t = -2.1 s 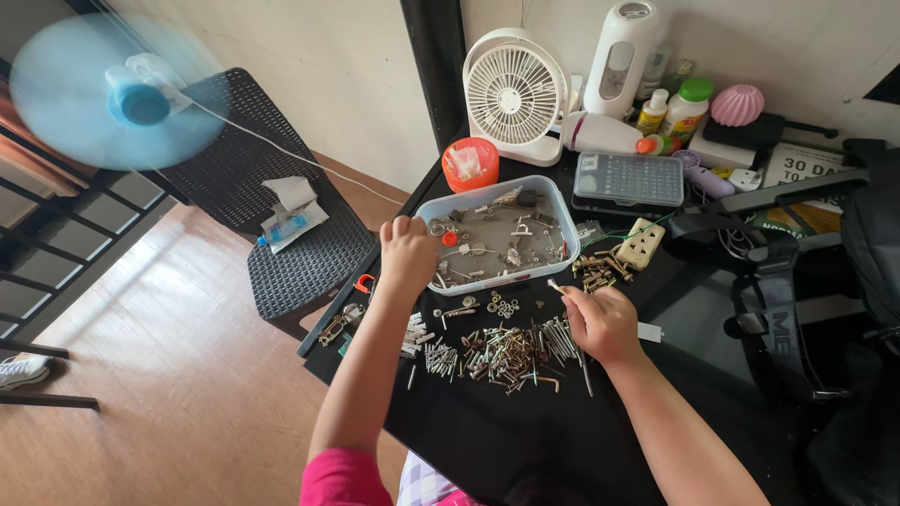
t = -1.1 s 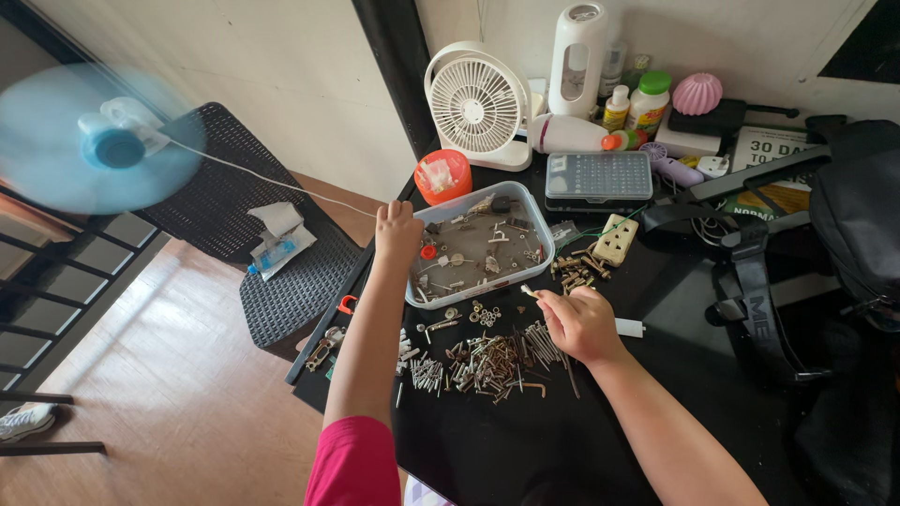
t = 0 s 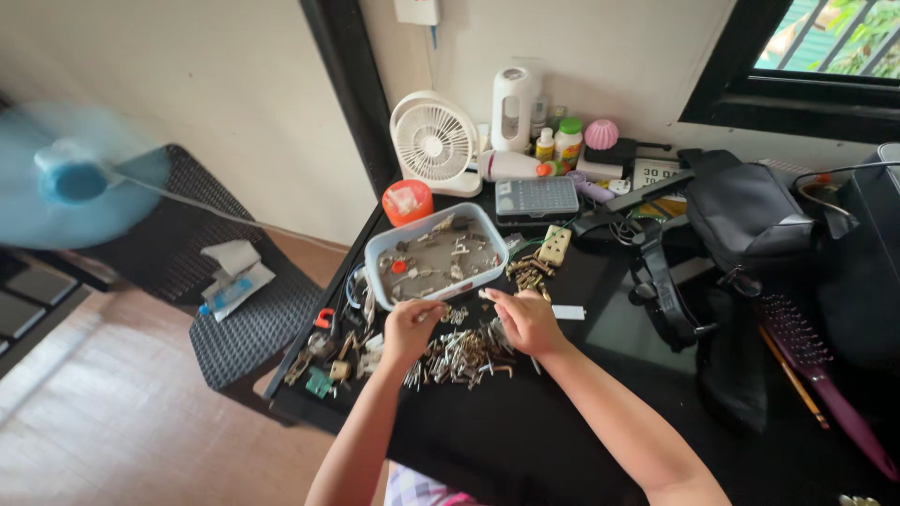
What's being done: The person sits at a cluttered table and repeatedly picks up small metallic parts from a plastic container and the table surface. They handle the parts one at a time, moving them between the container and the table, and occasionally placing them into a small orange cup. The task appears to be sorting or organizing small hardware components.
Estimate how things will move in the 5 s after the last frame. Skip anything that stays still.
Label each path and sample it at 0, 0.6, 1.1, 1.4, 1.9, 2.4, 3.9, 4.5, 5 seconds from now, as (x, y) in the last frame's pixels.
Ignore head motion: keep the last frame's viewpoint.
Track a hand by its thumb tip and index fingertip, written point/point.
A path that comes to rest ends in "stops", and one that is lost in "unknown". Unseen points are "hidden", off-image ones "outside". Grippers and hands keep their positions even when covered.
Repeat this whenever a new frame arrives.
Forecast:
small white-tipped cleaning stick: (485, 294) (483, 300) (483, 335) stops
tiny metal fastener: (444, 306) (477, 282) (476, 323) (476, 324) (481, 324) (479, 325) hidden hidden hidden
left hand: (441, 311)/(440, 305) (475, 292)/(474, 282) (474, 329)/(472, 322) (476, 330)/(474, 322) (477, 330)/(476, 323) (477, 330)/(480, 322) (403, 269)/(397, 264) (418, 250)/(415, 249) (404, 251)/(404, 251)
right hand: (497, 305)/(489, 291) (489, 315)/(490, 297) (491, 352)/(491, 340) (490, 352)/(491, 340) (498, 344)/(497, 334) (494, 349)/(492, 338) (497, 344)/(491, 333) stops

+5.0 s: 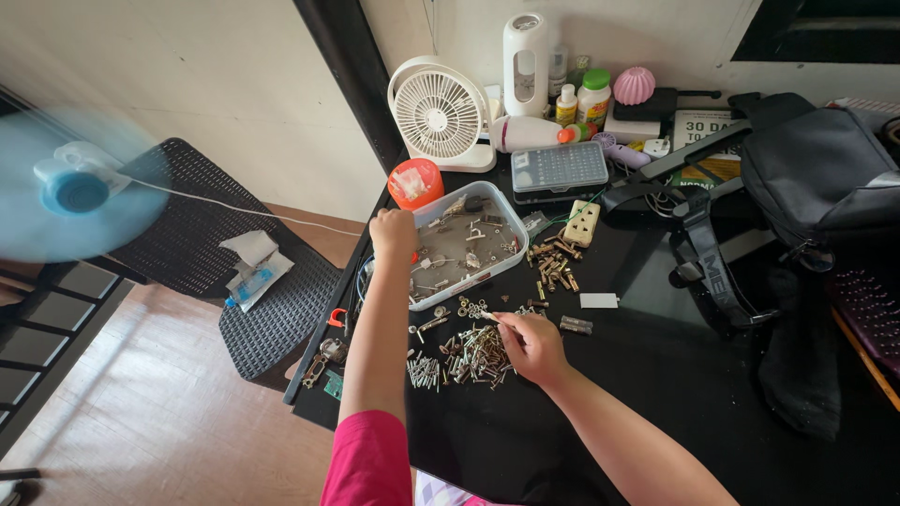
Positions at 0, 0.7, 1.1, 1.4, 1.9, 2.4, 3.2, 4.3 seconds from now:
small white-tipped cleaning stick: (489, 316) (487, 315) (488, 316) (495, 304) (508, 294) (488, 312) stops
long dark screw: hidden hidden hidden (423, 225) (466, 276) (482, 301) stops
left hand: (403, 229)/(403, 229) (404, 233)/(406, 233) (404, 234)/(404, 234) (421, 230)/(419, 227) (466, 287)/(462, 258) (478, 313)/(489, 290) (481, 318)/(490, 294) (477, 316)/(482, 293)
right hand: (500, 324)/(497, 314) (501, 326)/(494, 314) (501, 325)/(494, 313) (503, 316)/(501, 305) (515, 307)/(514, 297) (499, 322)/(495, 311) stops

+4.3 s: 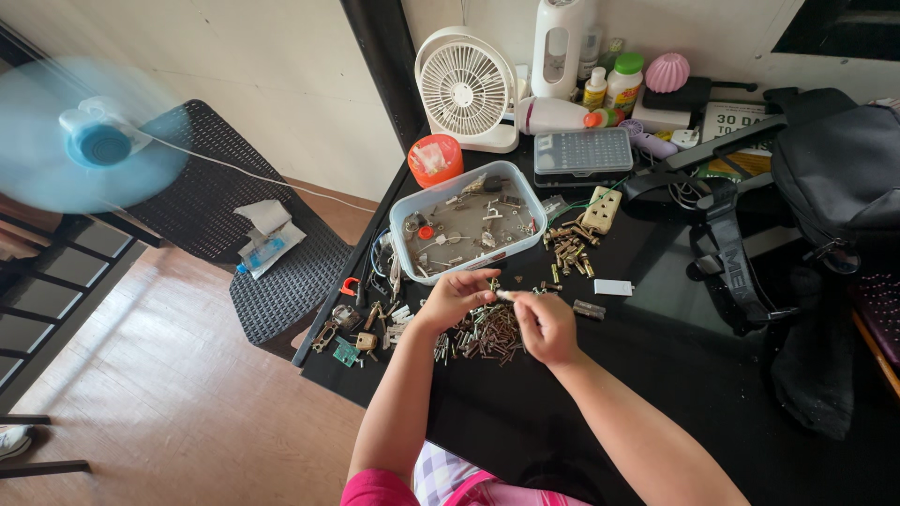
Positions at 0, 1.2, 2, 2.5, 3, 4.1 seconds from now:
small white-tipped cleaning stick: (506, 295) (573, 256) (567, 257) (564, 257) (563, 260) (551, 261)
long dark screw: (495, 287) (538, 297) (550, 287) (550, 288) (515, 273) hidden
left hand: (491, 296)/(498, 274) (535, 313)/(544, 289) (541, 303)/(543, 285) (538, 298)/(537, 288) (517, 279)/(515, 271) (489, 205)/(481, 203)
right hand: (518, 302)/(512, 295) (580, 268)/(580, 260) (575, 267)/(575, 260) (571, 267)/(571, 260) (570, 269)/(571, 261) (559, 272)/(561, 263)

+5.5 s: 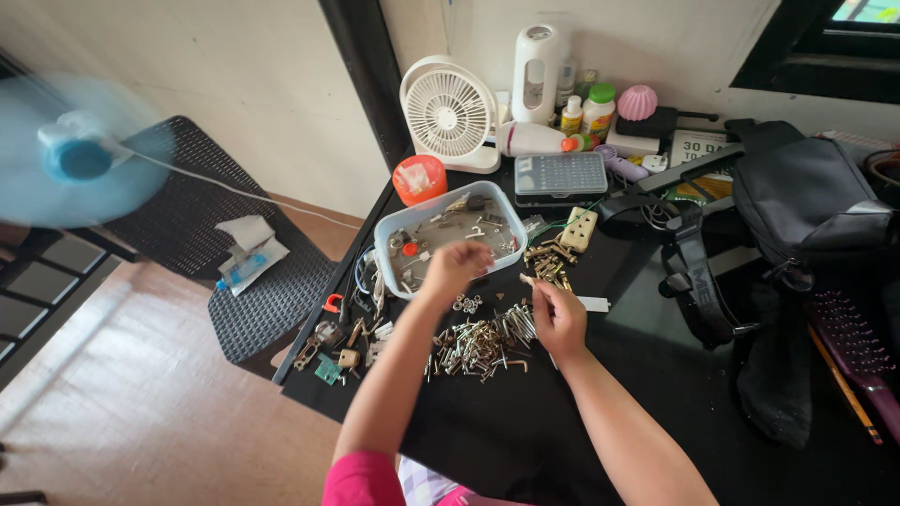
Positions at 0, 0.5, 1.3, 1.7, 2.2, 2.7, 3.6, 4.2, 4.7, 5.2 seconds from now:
small white-tipped cleaning stick: (527, 280) (508, 295) (504, 295) (500, 298) (498, 295) (503, 296) (503, 296) (511, 291) stops
short silver screw: (491, 259) (502, 293) (496, 290) (493, 292) (486, 287) (418, 353) (421, 359) hidden hidden hidden
left hand: (481, 259)/(488, 252) (500, 302)/(505, 291) (493, 292)/(497, 288) (485, 288)/(490, 286) (484, 287)/(488, 286) (419, 350)/(420, 344) (425, 357)/(414, 349) (473, 242)/(468, 241) (467, 236)/(471, 231) (463, 234)/(464, 233)
right hand: (535, 291)/(536, 283) (518, 303)/(516, 296) (515, 304)/(510, 295) (511, 305)/(510, 300) (514, 305)/(505, 295) (513, 305)/(509, 296) (514, 305)/(510, 295) (521, 300)/(518, 290) stops

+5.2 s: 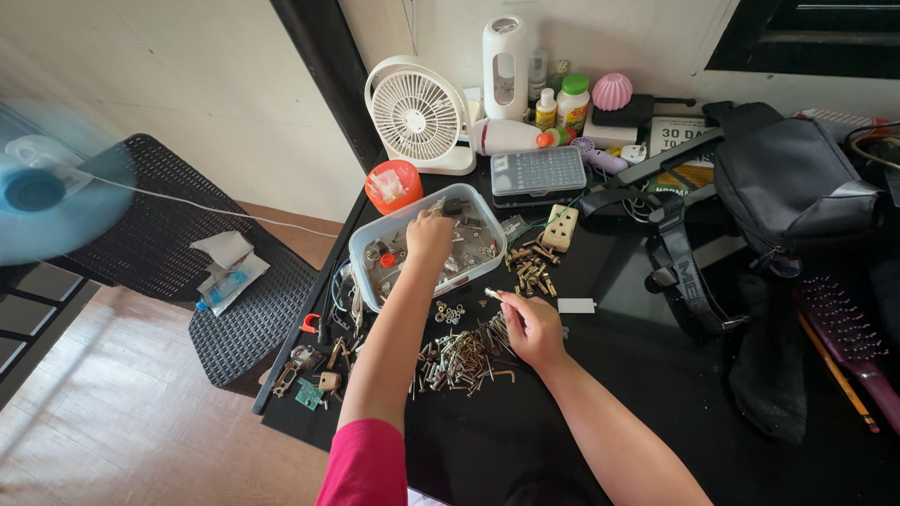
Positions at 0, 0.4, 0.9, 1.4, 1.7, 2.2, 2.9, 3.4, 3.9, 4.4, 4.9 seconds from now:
small silver nut: hidden hidden hidden (465, 256) (481, 289) (485, 297) (482, 300) (489, 299) (488, 297) hidden hidden
left hand: (444, 235)/(446, 233) (447, 235)/(448, 231) (445, 224)/(447, 224) (466, 256)/(466, 251) (480, 297)/(480, 293) (486, 304)/(487, 301) (480, 303)/(486, 301) (484, 307)/(488, 302) (485, 305)/(486, 301) (393, 324)/(393, 321) (388, 347)/(387, 335)

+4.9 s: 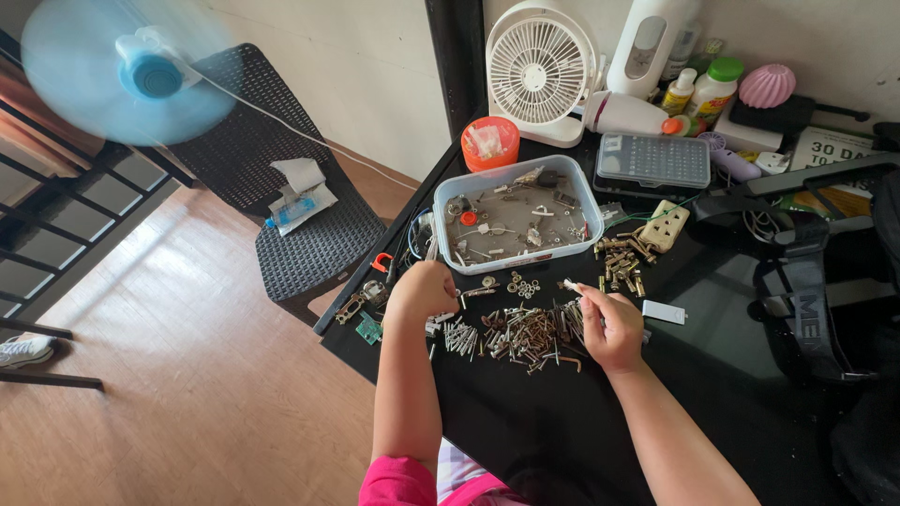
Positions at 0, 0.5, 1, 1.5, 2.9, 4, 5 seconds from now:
small white-tipped cleaning stick: (571, 285) (568, 286) (570, 285) (569, 285) (566, 286) (560, 295) (547, 302)
left hand: (451, 308)/(451, 295) (449, 302)/(450, 298) (452, 297)/(447, 288) (451, 291)/(450, 289) (452, 226)/(450, 224) (535, 305)/(533, 305) (533, 310)/(537, 276)
right hand: (584, 297)/(580, 287) (582, 298)/(578, 287) (582, 296)/(579, 285) (581, 297)/(578, 285) (578, 296)/(575, 285) (573, 305)/(569, 294) (563, 310)/(557, 299)

